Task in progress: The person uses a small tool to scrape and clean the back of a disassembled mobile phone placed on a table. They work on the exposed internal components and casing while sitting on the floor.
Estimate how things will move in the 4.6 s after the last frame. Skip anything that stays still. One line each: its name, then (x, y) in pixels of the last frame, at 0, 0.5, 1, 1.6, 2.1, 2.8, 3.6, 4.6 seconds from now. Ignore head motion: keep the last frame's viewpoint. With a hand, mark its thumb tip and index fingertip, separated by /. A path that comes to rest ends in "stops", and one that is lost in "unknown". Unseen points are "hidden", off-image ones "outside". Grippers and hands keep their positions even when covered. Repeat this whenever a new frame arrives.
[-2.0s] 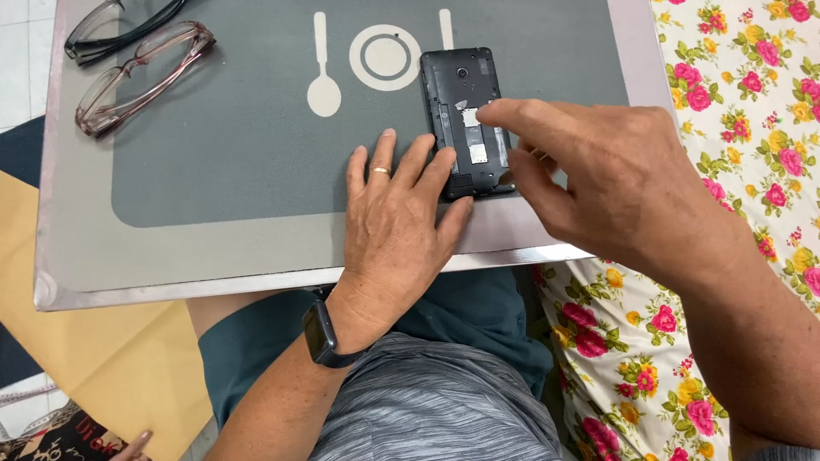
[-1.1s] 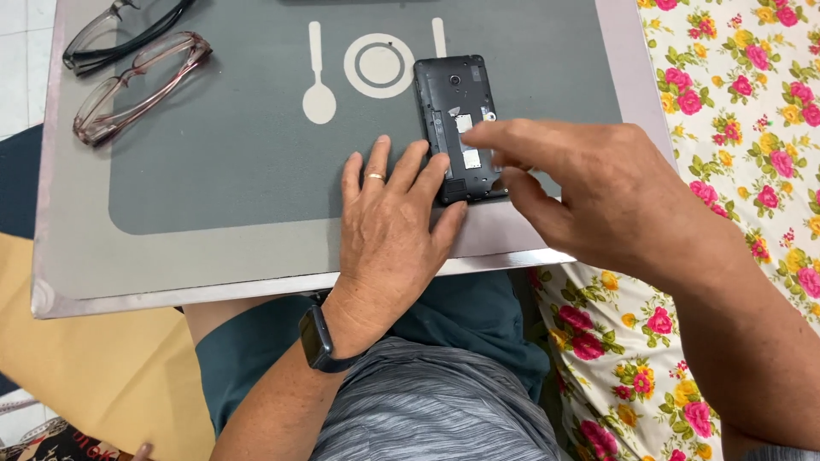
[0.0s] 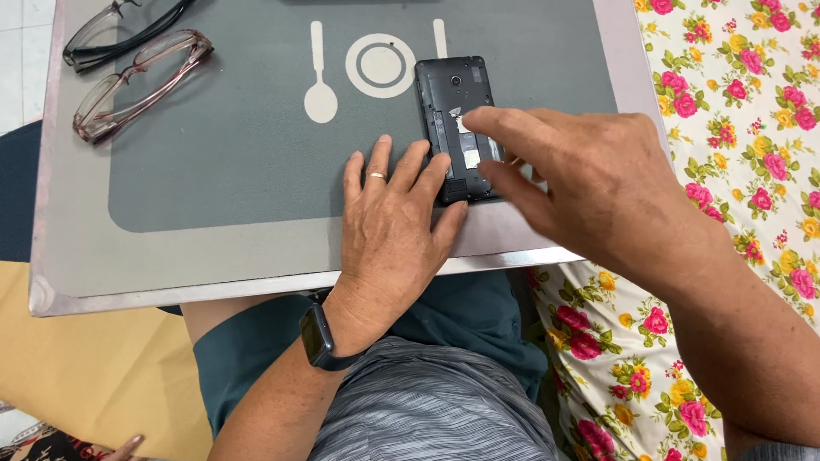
small metal scraping tool: (507, 172) (503, 180) (503, 182) (500, 185) (497, 185) (499, 180) (520, 172) (499, 185)
right hand: (486, 160)/(478, 123) (508, 168)/(472, 142) (519, 143)/(497, 139) (507, 142)/(488, 142) (500, 157)/(459, 149) (507, 167)/(463, 147) (495, 152)/(491, 130) (522, 139)/(493, 143)

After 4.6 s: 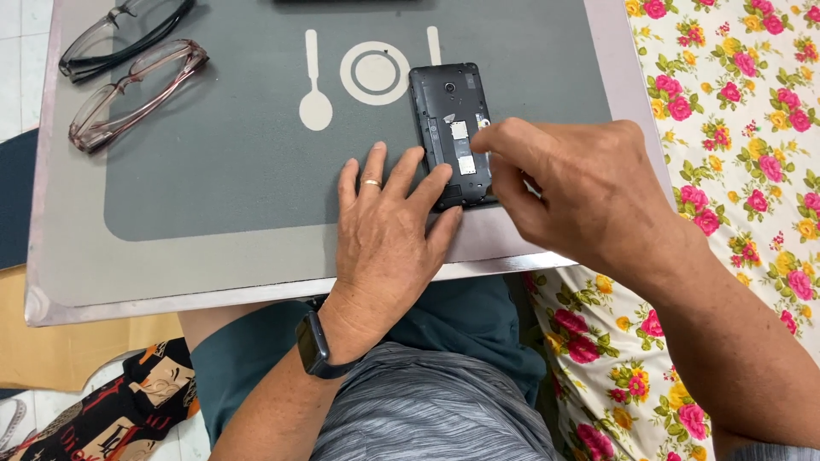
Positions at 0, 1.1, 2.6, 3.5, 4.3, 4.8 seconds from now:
right hand: (513, 146)/(485, 151) (487, 155)/(470, 140) (518, 152)/(492, 143) (516, 156)/(474, 146) (506, 138)/(488, 147) (526, 176)/(470, 149)

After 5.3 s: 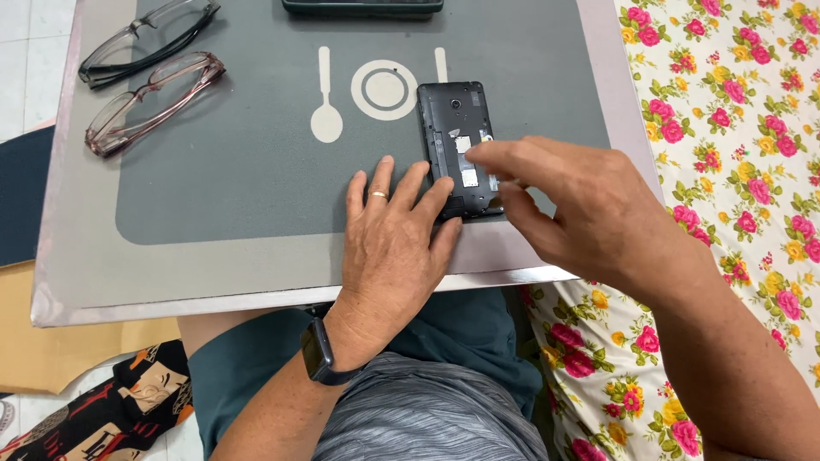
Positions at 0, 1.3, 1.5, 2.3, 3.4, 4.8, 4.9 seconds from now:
small metal scraping tool: (500, 199) (488, 176) (494, 181) (501, 192) stops
left hand: (452, 219)/(445, 185) (443, 219)/(442, 178) (445, 217)/(446, 175) (451, 225)/(451, 180) (501, 289)/(456, 184) (495, 279)/(447, 179) (496, 280)/(447, 180)
right hand: (511, 181)/(474, 159) (482, 126)/(472, 117) (497, 147)/(469, 115) (495, 153)/(473, 129) (497, 160)/(489, 147) (495, 151)/(481, 146) (489, 147)/(480, 135)

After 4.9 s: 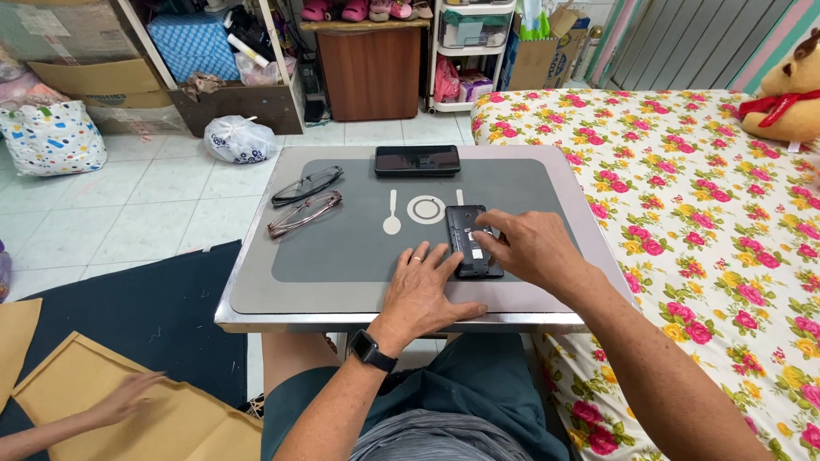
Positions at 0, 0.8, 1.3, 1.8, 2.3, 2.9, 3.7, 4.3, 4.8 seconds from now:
right hand: (483, 230)/(478, 225) (488, 235)/(478, 232) (492, 234)/(481, 225) (491, 244)/(468, 232) (490, 245)/(469, 225) (493, 239)/(465, 220) (491, 240)/(474, 227) (492, 248)/(464, 226) (494, 242)/(472, 227)

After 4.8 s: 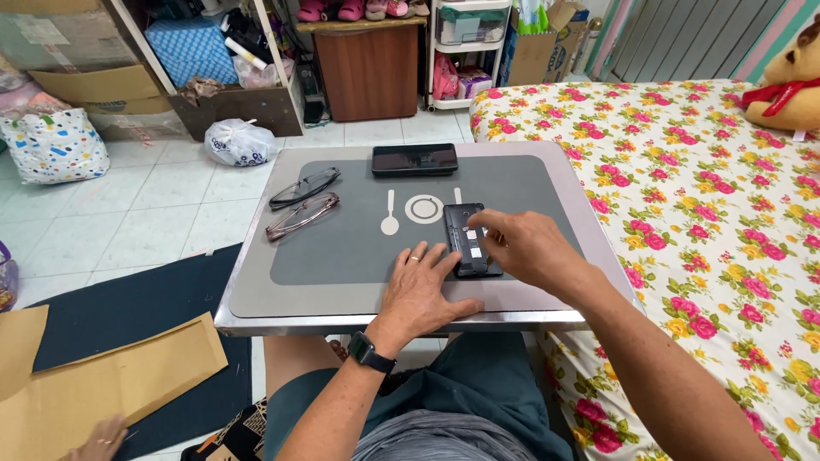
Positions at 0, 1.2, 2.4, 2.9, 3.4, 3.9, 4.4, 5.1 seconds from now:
right hand: (492, 241)/(469, 226) (487, 238)/(485, 235) (488, 237)/(472, 223) (488, 233)/(478, 226) (490, 236)/(469, 221) (492, 244)/(465, 223) (491, 246)/(467, 223) (492, 242)/(472, 218)

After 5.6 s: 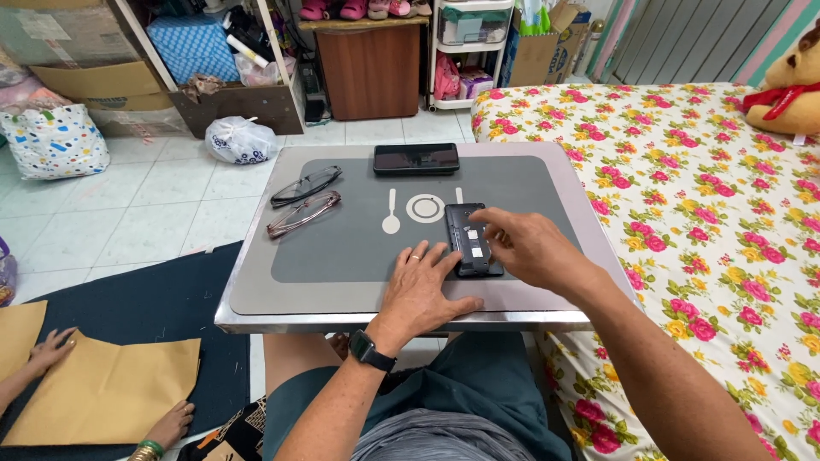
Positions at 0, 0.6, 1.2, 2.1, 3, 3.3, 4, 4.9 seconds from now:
right hand: (496, 244)/(471, 220) (499, 238)/(510, 244) (494, 240)/(487, 230) (494, 242)/(472, 225) (493, 240)/(474, 220) (495, 250)/(465, 226) (494, 247)/(472, 227) (491, 245)/(472, 221)

